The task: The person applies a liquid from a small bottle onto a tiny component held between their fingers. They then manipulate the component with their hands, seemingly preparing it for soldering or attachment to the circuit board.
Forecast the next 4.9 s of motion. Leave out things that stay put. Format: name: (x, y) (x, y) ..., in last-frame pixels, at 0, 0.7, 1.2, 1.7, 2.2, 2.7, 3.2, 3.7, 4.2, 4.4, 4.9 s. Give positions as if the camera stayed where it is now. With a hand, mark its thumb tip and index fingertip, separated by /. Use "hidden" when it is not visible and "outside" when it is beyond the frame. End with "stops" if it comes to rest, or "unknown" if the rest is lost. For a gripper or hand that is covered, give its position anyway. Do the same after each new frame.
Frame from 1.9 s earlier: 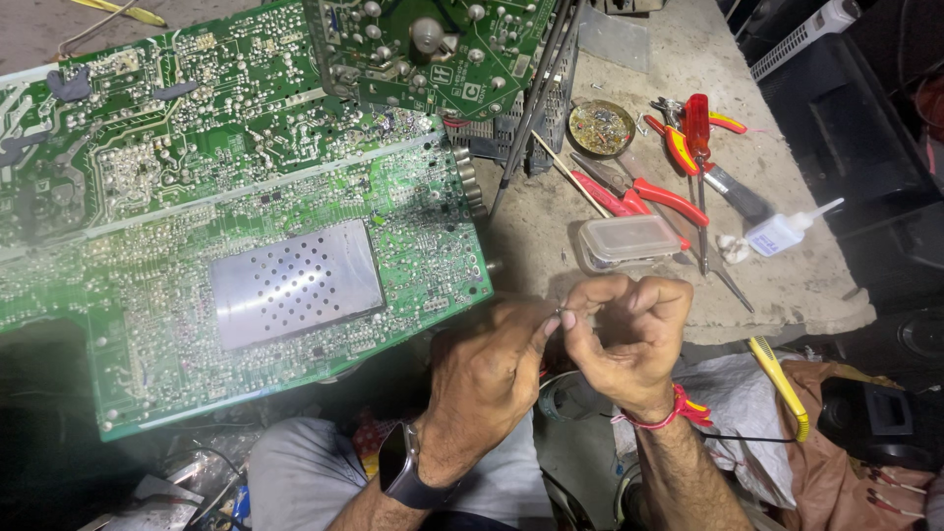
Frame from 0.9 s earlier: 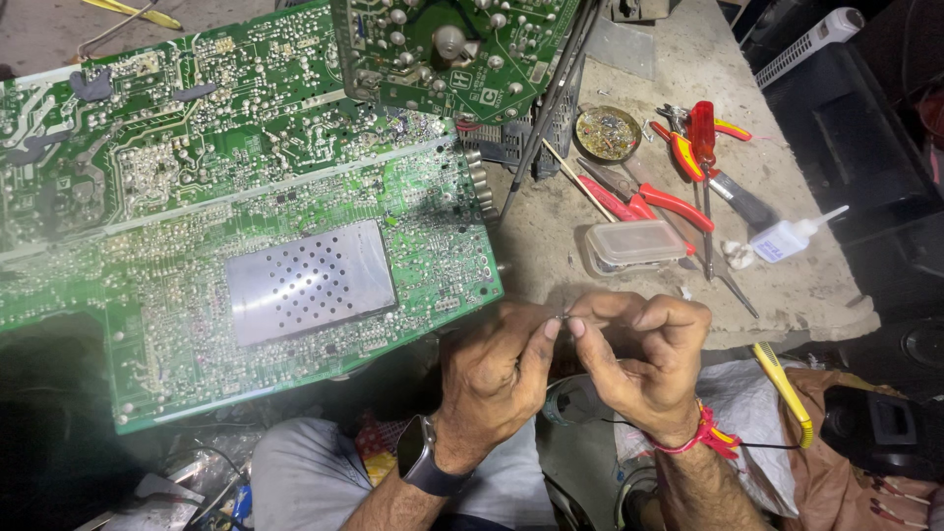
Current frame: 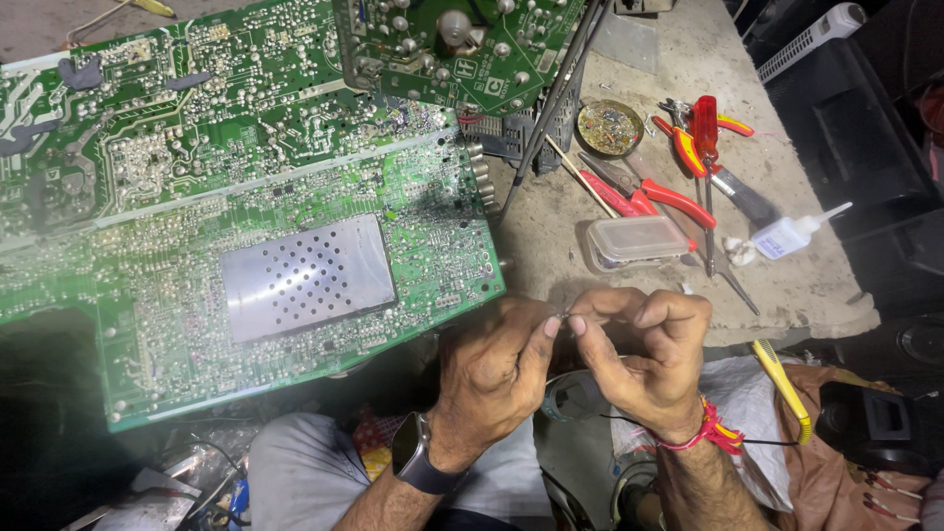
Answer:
right hand: (581, 323)/(642, 316) (578, 326)/(639, 309) (580, 323)/(637, 307) (584, 324)/(640, 303) (583, 323)/(642, 305) (583, 334)/(642, 317) (582, 331)/(637, 335) (585, 335)/(639, 344) (582, 338)/(639, 334) (580, 335)/(637, 324) (582, 325)/(585, 312)

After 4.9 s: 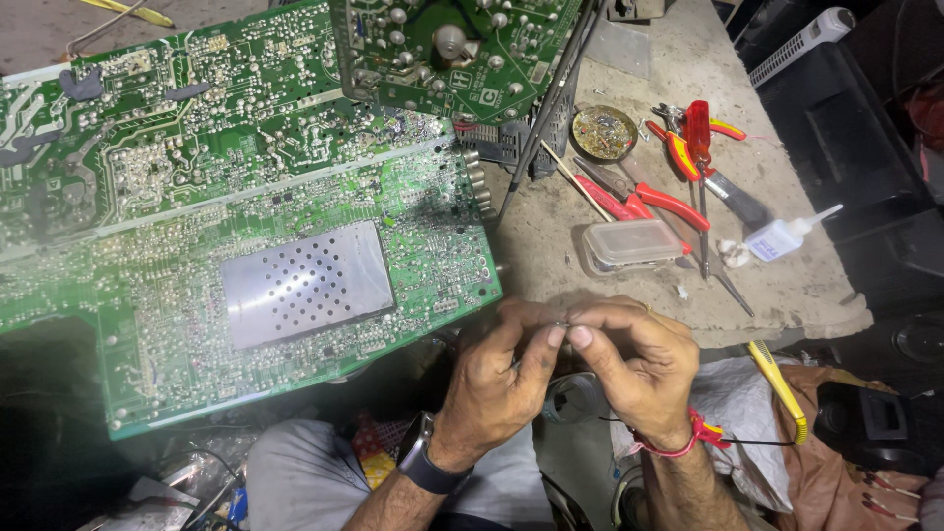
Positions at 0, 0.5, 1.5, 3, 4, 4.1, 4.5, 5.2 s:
tiny electronic component: (565, 324) (575, 318) (639, 304) (595, 291) stops
left hand: (557, 336)/(557, 321) (567, 330)/(568, 318) (620, 326)/(636, 299) (583, 290)/(586, 281) stops
right hand: (578, 328)/(581, 314) (588, 318)/(590, 310) (652, 301)/(645, 292) (607, 297)/(611, 285) (603, 298)/(606, 288) stops

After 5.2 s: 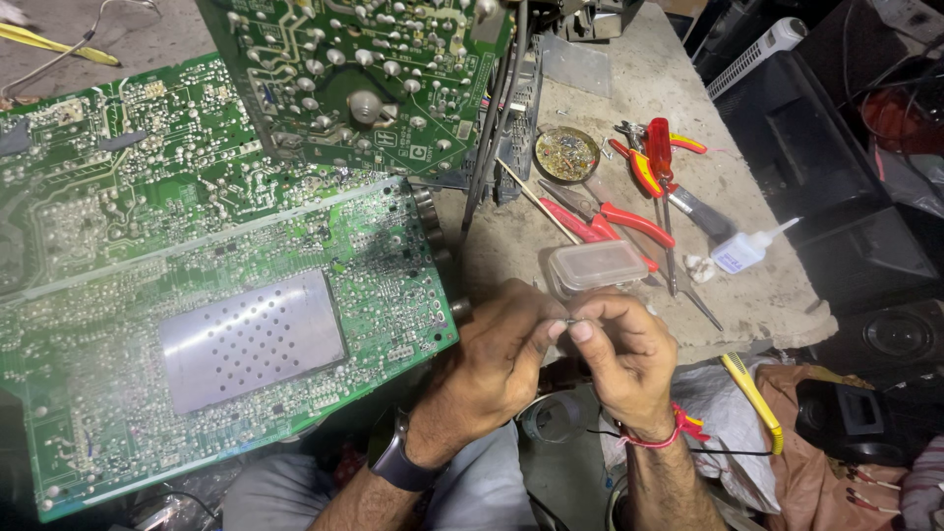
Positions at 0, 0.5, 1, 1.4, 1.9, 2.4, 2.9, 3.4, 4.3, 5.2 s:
left hand: (563, 325)/(562, 316) (555, 326)/(563, 319) (560, 322)/(562, 324) (528, 342)/(562, 321) (535, 335)/(562, 315) (541, 332)/(563, 317) (548, 331)/(563, 312) (553, 338)/(570, 311) (549, 327)/(560, 314) (550, 328)/(565, 314)

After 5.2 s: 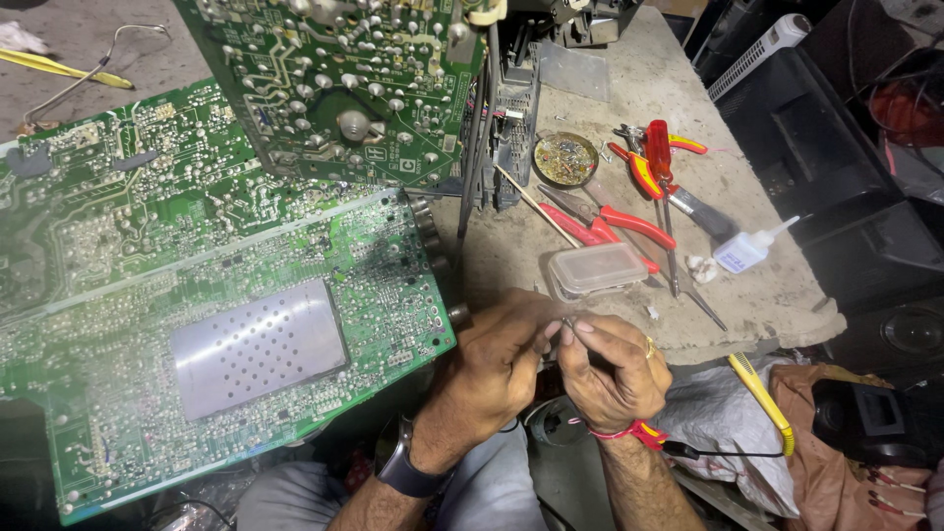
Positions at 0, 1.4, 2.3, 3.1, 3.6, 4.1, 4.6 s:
small white glue bottle: (746, 249) (746, 249) (746, 249) (741, 238) (761, 270) (636, 310) (629, 306)
tiny electronic component: (565, 322) (557, 314) (553, 309) (548, 307) (554, 309) (565, 321) (563, 320)
left hand: (548, 328)/(563, 315) (546, 311)/(554, 320) (544, 310)/(549, 305) (540, 308)/(547, 305) (552, 311)/(558, 294) (558, 319)/(541, 259) (556, 320)/(538, 272)
right hand: (570, 324)/(587, 325) (566, 318)/(582, 317) (600, 324)/(600, 310) (711, 247)/(744, 237) (731, 274)/(753, 267) (635, 327)/(642, 284) (638, 321)/(632, 282)

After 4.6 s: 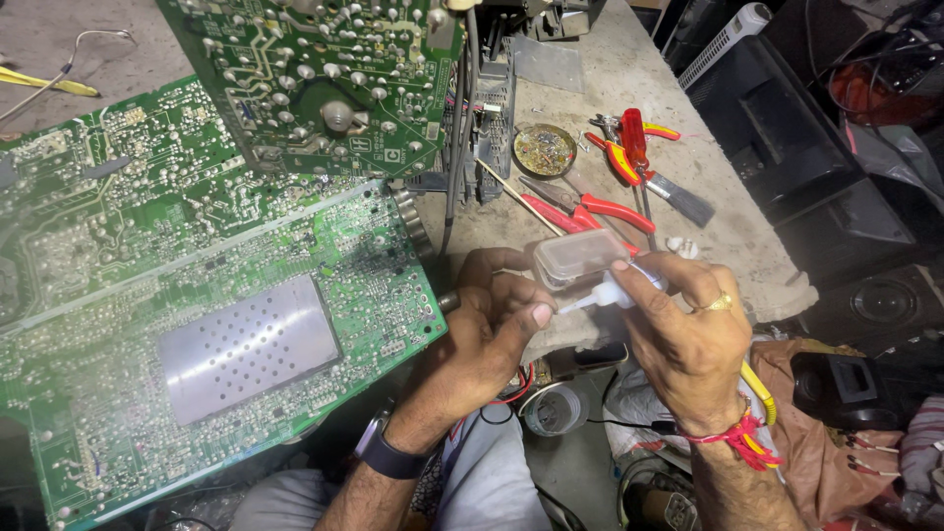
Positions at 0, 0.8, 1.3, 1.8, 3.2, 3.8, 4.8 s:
small white glue bottle: (617, 291) (614, 288) (653, 270) (713, 225) (730, 228) stops
tiny electronic component: (553, 310) (553, 310) (550, 304) hidden (542, 304) (548, 307) (575, 304)
left hand: (546, 309)/(526, 264) (546, 306)/(525, 282) (544, 303)/(540, 293) (525, 333)/(549, 281) (531, 313)/(504, 267) (532, 321)/(513, 262) (561, 316)/(518, 248)
right hand: (625, 306)/(618, 268) (625, 306)/(616, 266) (640, 286)/(660, 248) (703, 234)/(742, 216) (591, 298)/(594, 294) (600, 308)/(586, 312) (591, 306)/(577, 304)

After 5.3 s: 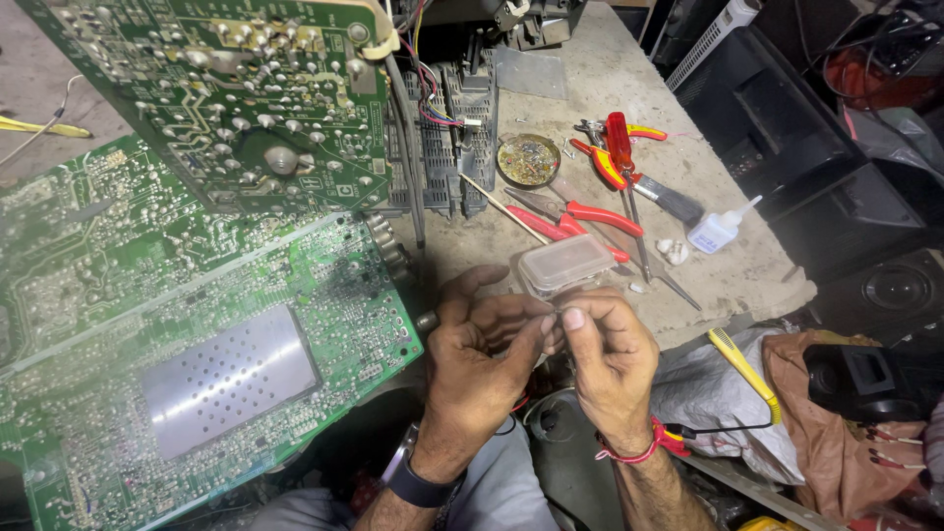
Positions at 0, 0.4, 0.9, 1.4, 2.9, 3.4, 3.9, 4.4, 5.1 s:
left hand: (545, 327)/(504, 265) (542, 325)/(510, 278) (539, 328)/(518, 295) (537, 325)/(514, 291) (539, 318)/(509, 269) (537, 320)/(512, 279) stops

